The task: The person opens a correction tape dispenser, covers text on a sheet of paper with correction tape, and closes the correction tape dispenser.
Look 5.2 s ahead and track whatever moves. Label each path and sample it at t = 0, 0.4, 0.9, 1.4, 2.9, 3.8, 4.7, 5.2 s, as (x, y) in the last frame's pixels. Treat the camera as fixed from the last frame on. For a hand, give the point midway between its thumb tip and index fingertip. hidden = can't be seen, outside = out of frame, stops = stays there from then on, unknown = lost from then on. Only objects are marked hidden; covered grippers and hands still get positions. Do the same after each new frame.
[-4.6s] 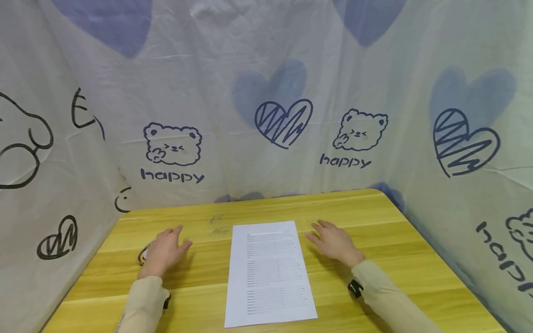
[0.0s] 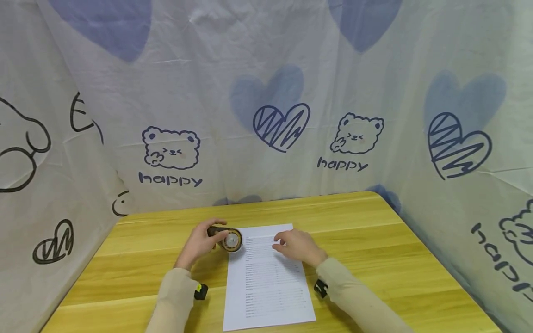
black and yellow correction tape dispenser: (227, 239) (242, 233) (256, 235) (263, 230) (271, 229) stops
small dark dispenser cap: (212, 231) (224, 231) (238, 231) (243, 228) (234, 231) hidden hidden hidden
left hand: (228, 226) (235, 224) (248, 227) (251, 224) (242, 228) (214, 237) unknown
right hand: (272, 240) (266, 238) (259, 227) (259, 221) (266, 220) (268, 225) (269, 228) (268, 231)

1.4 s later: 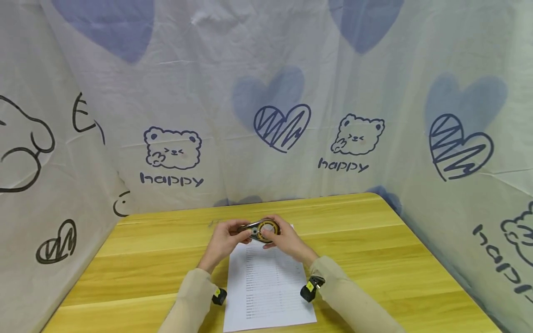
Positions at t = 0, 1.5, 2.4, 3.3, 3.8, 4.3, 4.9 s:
small dark dispenser cap: (243, 228) (235, 232) hidden hidden hidden (203, 248) (203, 248)
left hand: (251, 225) (243, 228) (215, 238) unknown
right hand: (259, 222) (266, 221) (269, 225) (269, 229) (268, 232) (269, 231) (267, 236)

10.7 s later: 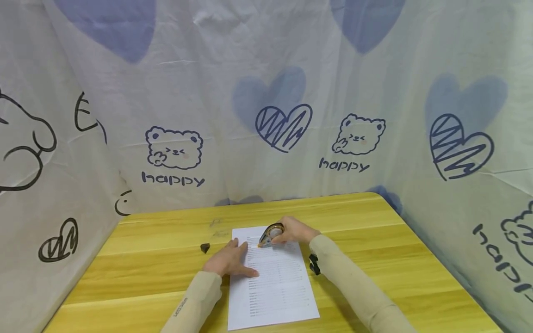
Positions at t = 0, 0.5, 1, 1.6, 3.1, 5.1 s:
black and yellow correction tape dispenser: (272, 234) (273, 234) (274, 234) (275, 232) (280, 232) (285, 233)
right hand: (271, 237) (272, 237) (273, 236) (275, 234) (280, 235) (285, 236)

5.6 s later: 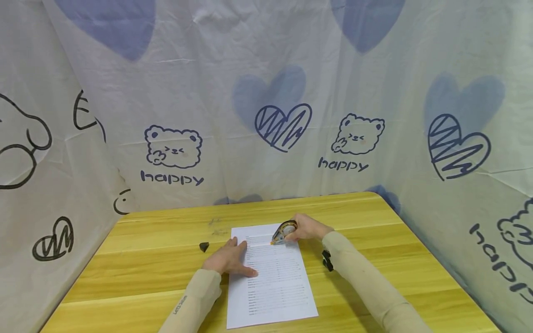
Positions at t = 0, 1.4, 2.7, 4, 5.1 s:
black and yellow correction tape dispenser: (284, 231) (287, 231) (289, 230) (293, 230) (295, 231)

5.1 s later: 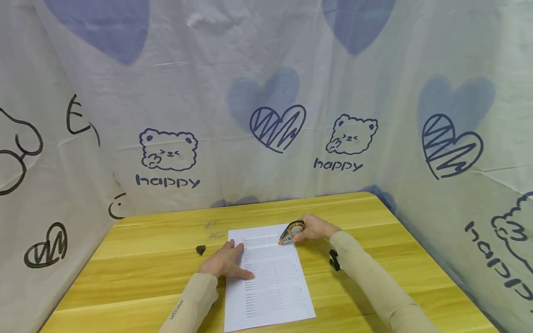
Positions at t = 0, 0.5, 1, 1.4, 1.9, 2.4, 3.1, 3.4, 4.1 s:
small dark dispenser cap: (201, 250) (201, 250) (201, 250) (201, 250) (201, 250) hidden hidden hidden (215, 236)
right hand: (291, 234) (292, 233) (292, 233) (293, 232) (292, 231) (289, 229) (287, 229) (287, 229) (282, 228)

